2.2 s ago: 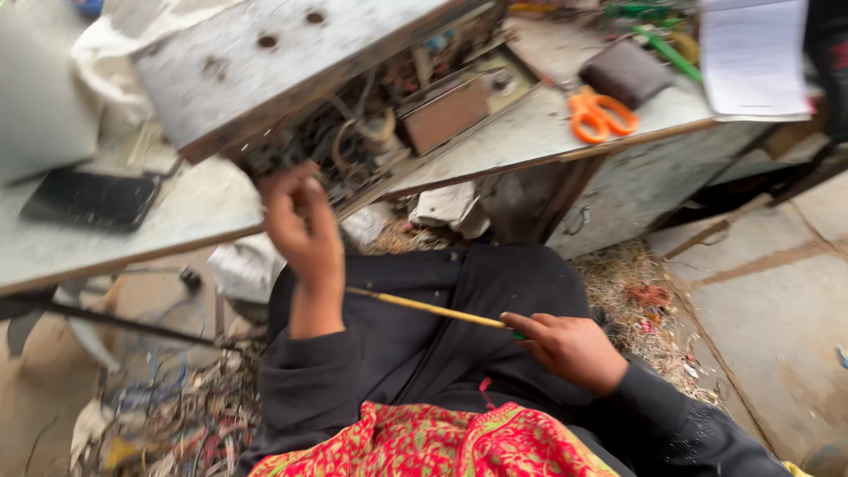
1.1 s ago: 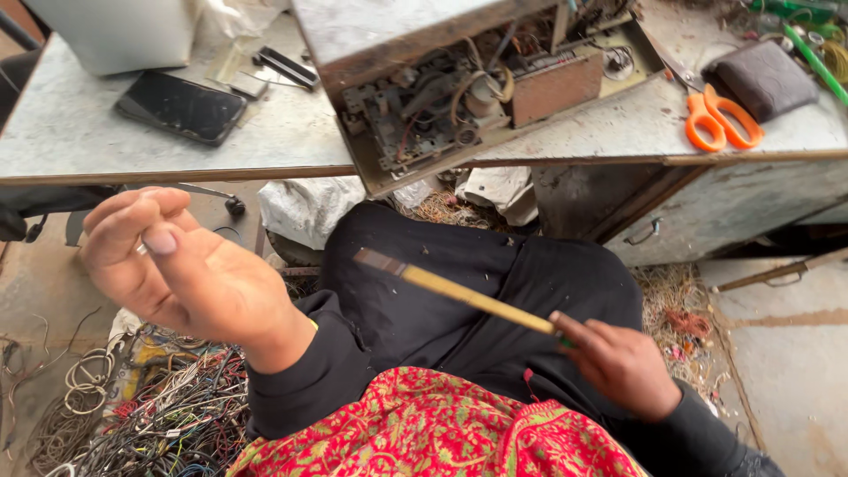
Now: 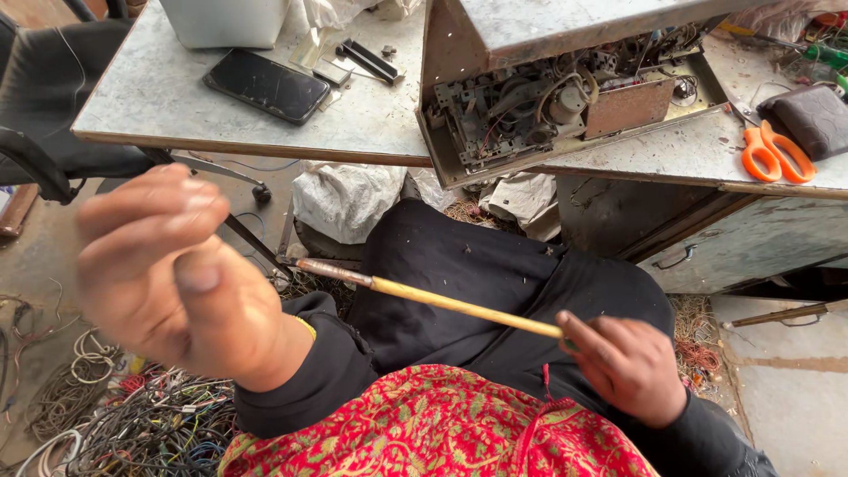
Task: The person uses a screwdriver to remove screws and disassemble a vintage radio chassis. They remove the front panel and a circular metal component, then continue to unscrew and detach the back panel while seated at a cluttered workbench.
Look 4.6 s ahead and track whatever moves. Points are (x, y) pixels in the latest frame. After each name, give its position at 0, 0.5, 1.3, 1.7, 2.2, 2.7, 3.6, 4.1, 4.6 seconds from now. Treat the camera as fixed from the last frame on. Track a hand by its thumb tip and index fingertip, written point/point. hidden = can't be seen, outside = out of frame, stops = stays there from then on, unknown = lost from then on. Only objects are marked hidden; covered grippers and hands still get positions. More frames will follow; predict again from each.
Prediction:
screwdriver with yellow shaft and green handle: (477, 311) (551, 234) (612, 241) (580, 278) (681, 259) (732, 234) (569, 309) (506, 261) (605, 304)
left hand: (207, 258)/(190, 215) (228, 260)/(212, 219) (437, 197)/(419, 168) (498, 221)/(455, 126) (514, 236)/(513, 177) (483, 199)/(478, 142) (591, 322)/(618, 283) (480, 255)/(502, 221) (553, 302)/(598, 268)
right hand: (577, 338)/(570, 299) (599, 302)/(599, 261) (671, 322)/(671, 273) (670, 367)/(671, 311) (788, 372)/(792, 306) (796, 320)/(801, 270) (684, 392)/(669, 337) (752, 359)/(784, 314) (759, 381)/(772, 327)

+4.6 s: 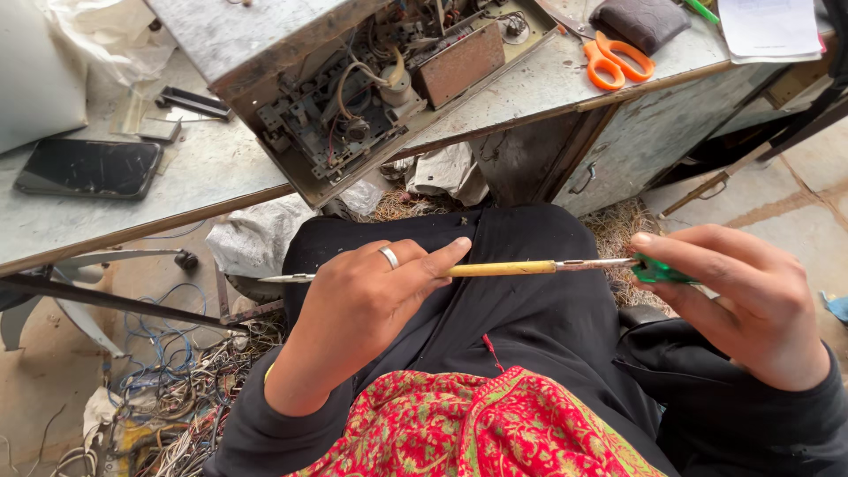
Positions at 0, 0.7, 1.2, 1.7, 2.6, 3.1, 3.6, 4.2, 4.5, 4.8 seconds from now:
screwdriver with yellow shaft and green handle: (490, 269) (493, 298) (505, 297) (634, 177) (602, 129) (641, 98) (642, 79) (575, 161) (570, 174) (553, 172)
vintage metal radio chassis: (358, 56) (358, 56) (358, 56) (358, 56) (310, 12) (282, 11) (288, 7) (289, 14) (294, 13) (299, 7)
left hand: (439, 286)/(465, 240) (447, 304)/(474, 275) (471, 310)/(488, 270) (282, 197)/(172, 138) (259, 51)/outside (232, 56)/outside (232, 16)/outside (227, 21)/outside (202, 8)/outside (205, 13)/outside
right hand: (650, 289)/(639, 237) (588, 326)/(553, 286) (608, 326)/(567, 283) (715, 243)/(700, 199) (683, 177)/(667, 136) (751, 129)/(708, 101) (758, 105)/(720, 78) (647, 243)/(640, 192) (638, 266)/(628, 209) (605, 263)/(603, 211)

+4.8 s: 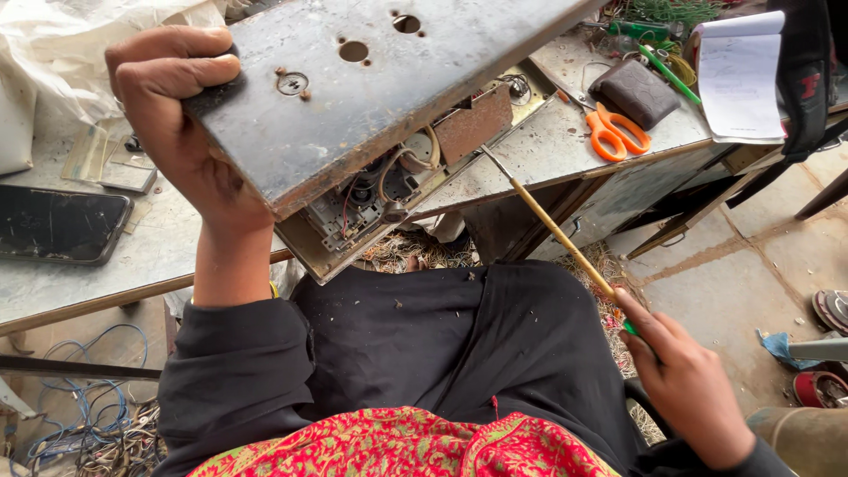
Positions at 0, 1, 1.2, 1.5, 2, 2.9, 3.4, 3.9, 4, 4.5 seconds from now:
screwdriver with yellow shaft and green handle: (570, 245) (536, 249) (541, 257) (592, 234) (574, 224) (536, 286) (531, 286) (524, 288) (521, 278) (512, 264)
vintage metal radio chassis: (391, 117) (392, 123) (390, 129) (392, 117) (394, 112) (464, 136) (454, 141) (444, 197) (421, 199) (369, 155)
left hand: (273, 107)/(228, 78) (269, 96)/(225, 89) (284, 111)/(234, 91) (299, 117)/(232, 77) (328, 132)/(234, 74) (310, 232)/(254, 194) (293, 223)/(248, 193) (212, 306)/(208, 278) (172, 304)/(175, 275) (157, 268)/(123, 240)
right hand: (623, 339)/(621, 288) (560, 333)/(567, 296) (569, 340)/(576, 299) (661, 320)/(644, 266) (634, 310)/(625, 254) (533, 327)/(546, 295) (527, 327)/(539, 296) stops

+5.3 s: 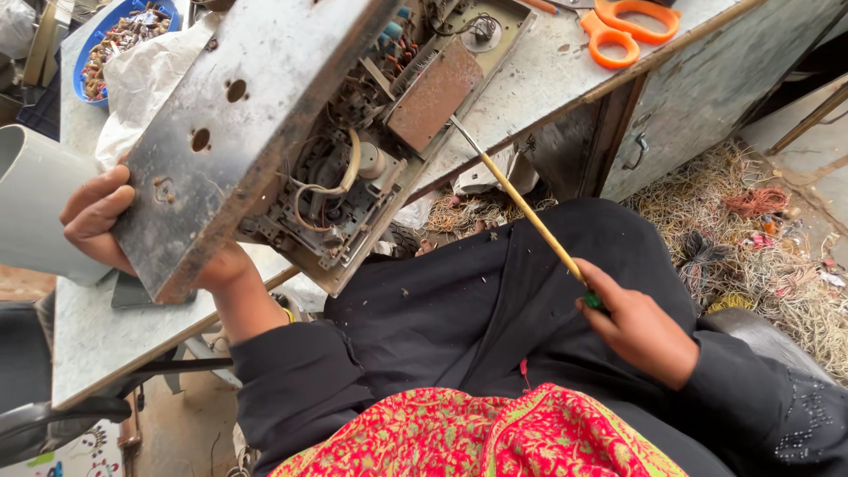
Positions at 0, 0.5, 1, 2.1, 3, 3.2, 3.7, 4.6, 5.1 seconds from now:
screwdriver with yellow shaft and green handle: (538, 224) (538, 221) (540, 218) (614, 260) (567, 142) (584, 120) (558, 140) (554, 149) (549, 144)
vintage metal radio chassis: (331, 119) (330, 122) (332, 124) (333, 139) (347, 101) (345, 100) (336, 131) stops
left hand: (199, 210)/(133, 204) (255, 274)/(99, 252) (266, 231)/(150, 112) (283, 194)/(209, 88) (328, 170)/(225, 52) (323, 167)/(227, 55) (239, 184)/(222, 84) (285, 178)/(223, 62) (292, 175)/(228, 66)
right hand: (578, 308)/(576, 261) (583, 304)/(579, 256) (586, 295)/(583, 244) (714, 338)/(700, 297) (659, 208)/(617, 176) (667, 203)/(628, 170) (630, 221)/(603, 181) (634, 222)/(604, 188) (629, 208)/(592, 180)

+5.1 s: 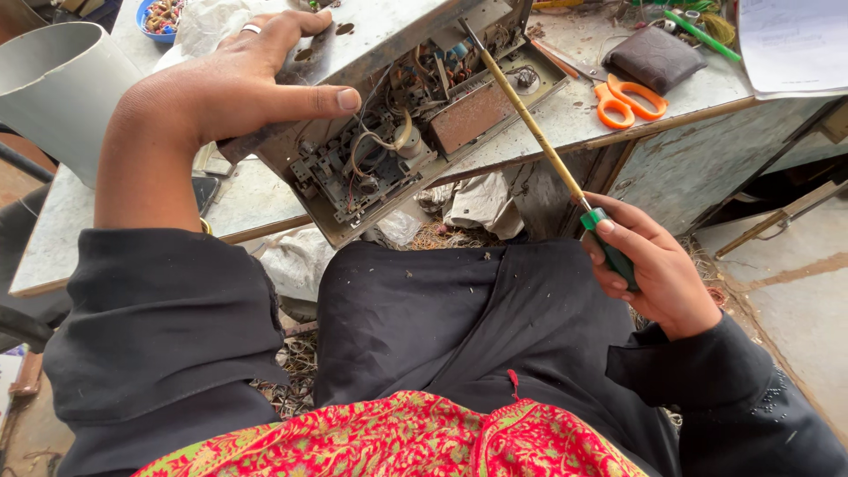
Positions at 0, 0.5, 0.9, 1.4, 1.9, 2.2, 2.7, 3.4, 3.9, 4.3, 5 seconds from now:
screwdriver with yellow shaft and green handle: (554, 159) (554, 150) (555, 149) (561, 142) (534, 150) (541, 145) (564, 116) (549, 144) (556, 154) (549, 146) (562, 144)
vintage metal radio chassis: (384, 93) (385, 92) (378, 95) (369, 95) (358, 91) (353, 90) (351, 87) (368, 88) (413, 69) stops
left hand: (346, 110)/(313, 13) (341, 112)/(316, 14) (339, 121)/(317, 15) (336, 128)/(319, 18) (335, 120)/(311, 13) (329, 119)/(309, 13) (329, 119)/(307, 13) (379, 50)/(331, 3) outside outside outside
right hand: (608, 224)/(582, 199) (618, 215)/(580, 195) (626, 210)/(581, 193) (618, 196)/(592, 176) (590, 205)/(549, 191) (602, 193)/(566, 178) (615, 183)/(606, 150) (608, 197)/(569, 186) (594, 224)/(584, 182) (604, 211)/(579, 177) (619, 195)/(591, 170)

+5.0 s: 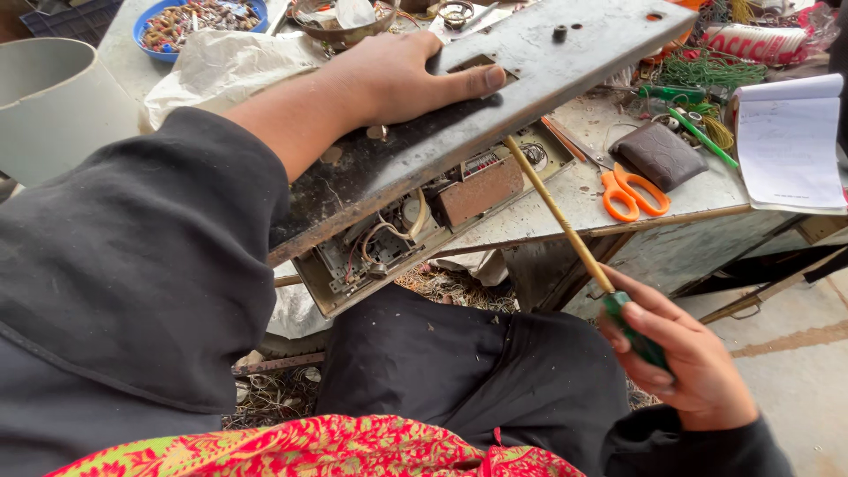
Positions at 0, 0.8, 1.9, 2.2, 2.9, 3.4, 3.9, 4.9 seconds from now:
screwdriver with yellow shaft and green handle: (576, 242) (587, 230) (571, 243) (571, 244) (566, 248) (588, 252) (602, 222) (566, 251)
left hand: (494, 92)/(430, 59) (494, 92)/(438, 53) (489, 88)/(442, 59) (486, 87)/(439, 63) (489, 91)/(442, 59) (490, 102)/(444, 59) (493, 95)/(438, 48) (507, 54)/(444, 84)
right hand: (635, 310)/(603, 273) (637, 310)/(630, 264) (632, 309)/(584, 285) (634, 309)/(585, 286) (626, 312)/(579, 287) (653, 302)/(610, 279) (663, 286)/(647, 251) (623, 311)/(584, 289)

